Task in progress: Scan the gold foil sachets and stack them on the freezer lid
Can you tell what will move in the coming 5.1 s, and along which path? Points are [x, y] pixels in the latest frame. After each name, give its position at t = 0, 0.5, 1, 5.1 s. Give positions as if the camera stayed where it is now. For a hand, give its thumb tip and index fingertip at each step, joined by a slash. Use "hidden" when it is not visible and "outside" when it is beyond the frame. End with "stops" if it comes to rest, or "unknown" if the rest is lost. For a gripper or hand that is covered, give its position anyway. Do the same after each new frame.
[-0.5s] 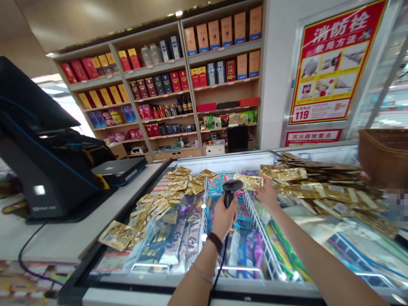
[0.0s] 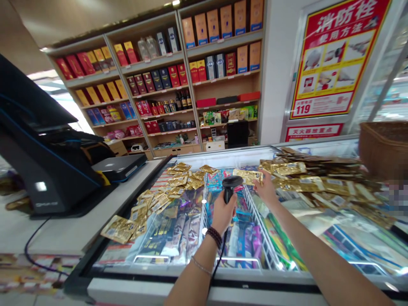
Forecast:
black handheld barcode scanner: [230, 186] [231, 185] [242, 182] [236, 187]
gold foil sachet: [248, 177] [266, 172] [343, 181] hidden
left hand: [239, 191]/[232, 198] [243, 189]/[234, 197] [255, 188]/[243, 196] [247, 191]/[238, 198]
right hand: [252, 178]/[256, 171] [272, 175]/[277, 167] [356, 180]/[372, 174] [262, 175]/[259, 174]

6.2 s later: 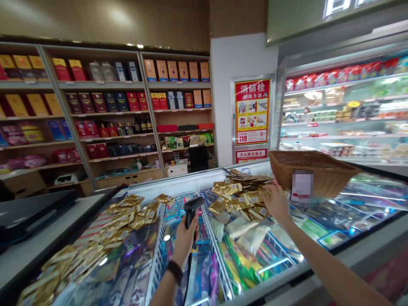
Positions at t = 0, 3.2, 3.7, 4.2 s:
black handheld barcode scanner: [192, 209] [190, 219] [189, 214] [212, 209]
gold foil sachet: [164, 199] hidden [229, 200] [273, 187]
left hand: [201, 212]/[195, 223] [200, 224]/[195, 232] [199, 219]/[193, 231] [222, 212]/[215, 223]

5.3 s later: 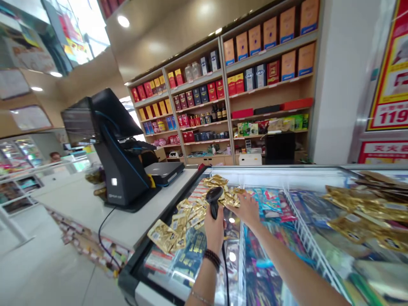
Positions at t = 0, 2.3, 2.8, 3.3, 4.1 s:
black handheld barcode scanner: [214, 200] [310, 227] [362, 225] [312, 216] [219, 197]
gold foil sachet: [235, 200] [348, 220] outside outside hidden
left hand: [223, 202]/[219, 212] [338, 242]/[314, 248] outside/[366, 248] [342, 229]/[317, 236] [227, 198]/[223, 209]
right hand: [230, 203]/[235, 196] [370, 216]/[371, 228] outside outside [238, 202]/[245, 196]

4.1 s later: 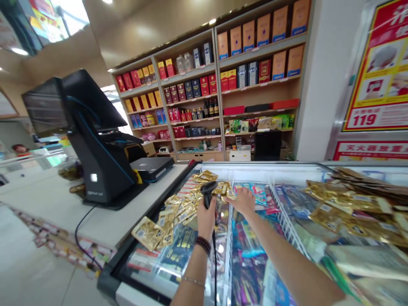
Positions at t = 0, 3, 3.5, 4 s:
black handheld barcode scanner: [208, 192] [286, 215] [308, 211] [289, 210]
gold foil sachet: [227, 195] hidden outside hidden
left hand: [215, 193]/[211, 203] [308, 228]/[291, 234] [336, 227]/[309, 233] [313, 222]/[292, 229]

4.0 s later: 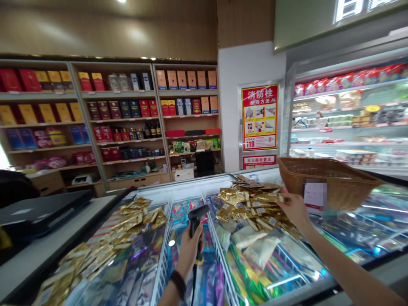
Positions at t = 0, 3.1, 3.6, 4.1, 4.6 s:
gold foil sachet: hidden [208, 209] [209, 208] [239, 200] [271, 192]

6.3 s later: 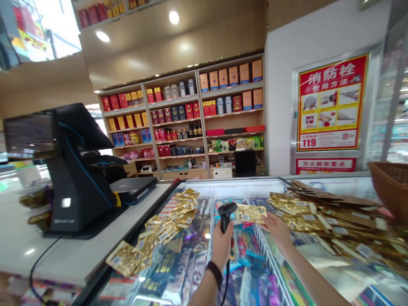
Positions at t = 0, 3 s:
black handheld barcode scanner: [226, 213] [178, 211]
left hand: [235, 216]/[229, 226] [187, 213]/[182, 224]
right hand: [259, 213]/[262, 214] [226, 207]/[229, 207]

